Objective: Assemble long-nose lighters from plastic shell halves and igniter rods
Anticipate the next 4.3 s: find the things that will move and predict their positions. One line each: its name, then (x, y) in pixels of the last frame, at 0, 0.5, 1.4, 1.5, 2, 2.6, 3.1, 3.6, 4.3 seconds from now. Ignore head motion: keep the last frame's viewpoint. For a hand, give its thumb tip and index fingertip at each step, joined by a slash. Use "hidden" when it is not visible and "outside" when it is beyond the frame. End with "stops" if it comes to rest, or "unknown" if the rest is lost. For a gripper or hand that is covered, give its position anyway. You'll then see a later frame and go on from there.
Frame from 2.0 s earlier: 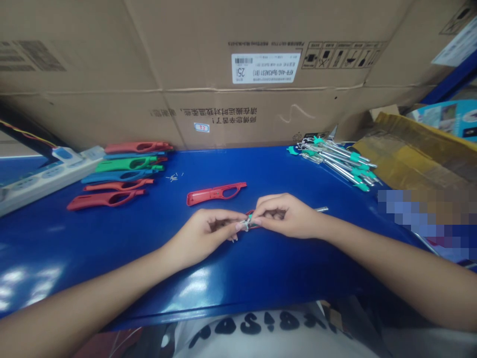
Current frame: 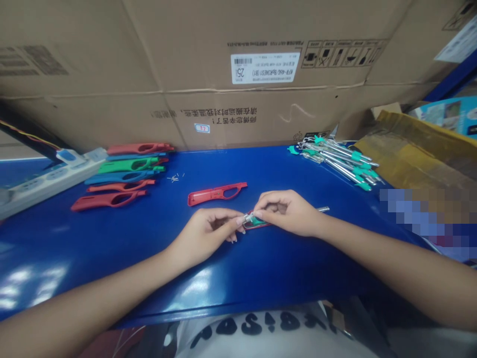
left hand: (246, 220)/(249, 225) (248, 220)/(250, 226) (247, 223)/(250, 226) (247, 223)/(250, 226) (245, 219)/(247, 227) (236, 223)/(241, 226) (236, 225)/(237, 226) (234, 229)/(239, 226) (235, 224)/(239, 220)
right hand: (254, 216)/(256, 217) (253, 215)/(254, 219) (250, 212)/(252, 218) (250, 212)/(253, 218) (253, 215)/(255, 217) (254, 213)/(248, 210) (256, 212)/(249, 212) (258, 219)/(247, 219) (256, 219)/(248, 221)

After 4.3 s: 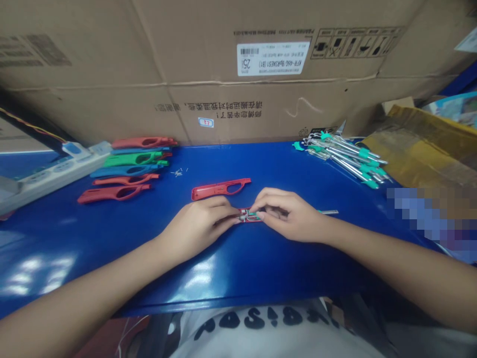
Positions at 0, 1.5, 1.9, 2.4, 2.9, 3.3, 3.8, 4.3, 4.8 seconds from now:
red lighter shell half: (245, 218) (242, 215) (242, 216) (242, 215) (247, 214) (248, 213) (249, 213) (252, 215) (255, 214)
metal igniter rod with green parts: (255, 215) (259, 212) (258, 212) (258, 211) (258, 211) (259, 211) (260, 211) (262, 212) (270, 212)
red lighter shell half: (220, 189) (220, 189) (220, 189) (220, 189) (220, 189) (220, 189) (220, 189) (220, 189) (262, 178)
left hand: (238, 219)/(242, 216) (232, 220)/(237, 216) (233, 221)/(236, 218) (234, 225)/(240, 219) (242, 237)/(260, 218) (243, 235)/(260, 217) stops
right hand: (260, 215)/(252, 216) (271, 216)/(269, 215) (269, 218)/(268, 218) (268, 216)/(267, 215) (268, 213)/(265, 214) (272, 212)/(271, 215) (274, 199)/(255, 195) (260, 199)/(244, 188) (276, 185)/(279, 185)

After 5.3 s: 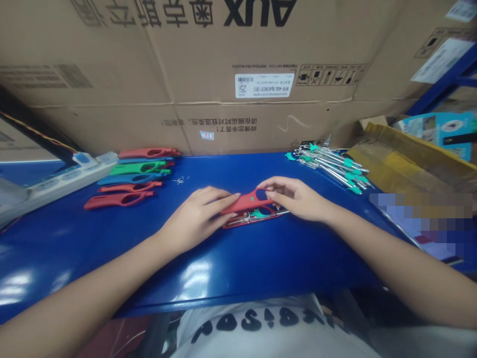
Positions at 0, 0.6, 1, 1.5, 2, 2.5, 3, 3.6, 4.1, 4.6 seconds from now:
red lighter shell half: (248, 221) (249, 222) (247, 221) (247, 221) (246, 219) (244, 211) (243, 214) (244, 228) (241, 214) (241, 213)
metal igniter rod with green parts: (265, 216) (263, 214) (262, 212) (261, 213) (260, 211) (259, 210) (258, 209) (312, 204) hidden hidden
red lighter shell half: (247, 202) (249, 215) (247, 215) (247, 216) (246, 214) (244, 206) (243, 208) (245, 224) (241, 210) (241, 209)
left hand: (231, 213)/(241, 197) (237, 229)/(243, 213) (234, 227)/(242, 215) (233, 228)/(241, 217) (234, 223)/(241, 211) (231, 214)/(237, 206) (235, 218)/(238, 201) (242, 234)/(243, 221) (234, 223)/(235, 207) (235, 220)/(241, 209)
right hand: (265, 197)/(258, 191) (264, 221)/(256, 208) (261, 222)/(255, 209) (261, 223)/(256, 209) (261, 220)/(254, 208) (261, 210)/(261, 206) (263, 204)/(271, 207) (258, 227)/(252, 219) (268, 208)/(265, 204) (262, 213)/(254, 205)

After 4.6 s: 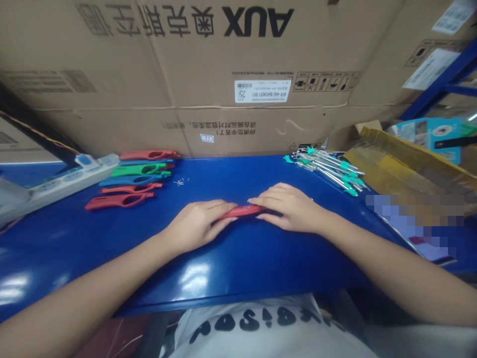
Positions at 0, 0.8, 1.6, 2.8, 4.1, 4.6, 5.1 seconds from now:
red lighter shell half: (240, 214) (230, 210) (228, 216) (237, 210) (239, 212) stops
metal igniter rod with green parts: hidden (264, 201) (259, 208) (271, 199) (275, 205) stops
red lighter shell half: (240, 210) (230, 206) (228, 211) (237, 206) (239, 207) stops
left hand: (233, 221)/(239, 210) (231, 215)/(234, 207) (235, 216)/(240, 213) (230, 216)/(234, 201) (229, 213)/(232, 203) (229, 213)/(234, 203) (232, 215)/(236, 204)
right hand: (260, 214)/(252, 206) (268, 207)/(265, 190) (259, 212)/(259, 209) (275, 203)/(273, 199) (299, 160)/(295, 156) (335, 159)/(336, 152) (329, 121)/(335, 115)

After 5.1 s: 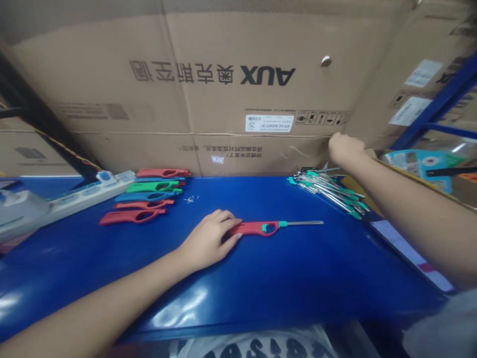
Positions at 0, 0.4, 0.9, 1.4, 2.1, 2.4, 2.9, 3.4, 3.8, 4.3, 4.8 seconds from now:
red lighter shell half: (250, 232) (250, 234) (251, 237) (252, 237) (262, 243) stops
metal igniter rod with green parts: (283, 224) (283, 225) (267, 231) (268, 232) (278, 237) (277, 236) (278, 236) (279, 236) (325, 224) stops
red lighter shell half: (250, 228) (250, 230) (251, 232) (252, 233) (262, 238) stops
black and yellow screwdriver: hidden (243, 169) (217, 177) (226, 177) (266, 206) (267, 208) (269, 207) (272, 207) (271, 214) (268, 206) (264, 210)
small silver screw: hidden hidden hidden (200, 195) (242, 230) (242, 235) (243, 236) (246, 240) hidden hidden hidden
left hand: (240, 234)/(244, 224) (240, 238)/(246, 224) (240, 242)/(247, 227) (242, 245)/(249, 230) (249, 241)/(251, 222) (247, 241)/(250, 235) (246, 240)/(248, 240) (250, 246)/(252, 248) (253, 252)/(255, 255) (253, 256)/(254, 233) (251, 256)/(253, 236)
right hand: (327, 149)/(332, 144) (247, 151)/(253, 154) (216, 171)/(221, 169) (230, 164)/(235, 167) (273, 183)/(278, 189) (275, 185)/(278, 190) (276, 185)/(279, 189) (277, 186)/(281, 187) (264, 215)/(270, 188) (262, 214)/(267, 180) (257, 218)/(261, 186)

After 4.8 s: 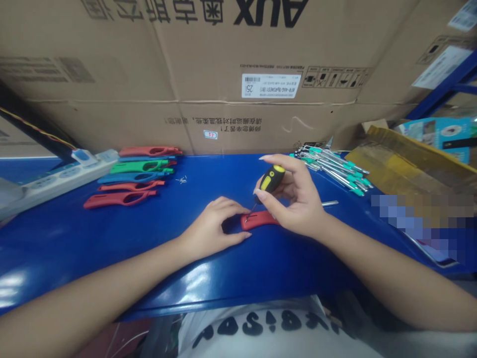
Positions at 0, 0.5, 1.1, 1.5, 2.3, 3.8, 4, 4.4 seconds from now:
metal igniter rod with green parts: (329, 203) (328, 203) (327, 203) (328, 204) (287, 220) (339, 198) (289, 216) (336, 199)
black and yellow screwdriver: (265, 188) (265, 191) (264, 194) (265, 195) (259, 190) (280, 196) (268, 195) (271, 199)
left hand: (250, 235)/(252, 216) (248, 231)/(252, 216) (249, 232)/(252, 217) (250, 232)/(249, 222) (255, 233)/(264, 217) (261, 235)/(267, 220) stops
right hand: (257, 197)/(261, 160) (257, 203)/(259, 167) (255, 206)/(257, 172) (256, 208)/(258, 175) (262, 191)/(245, 164) (264, 204)/(261, 177) (278, 186)/(257, 170) (262, 206)/(252, 182)

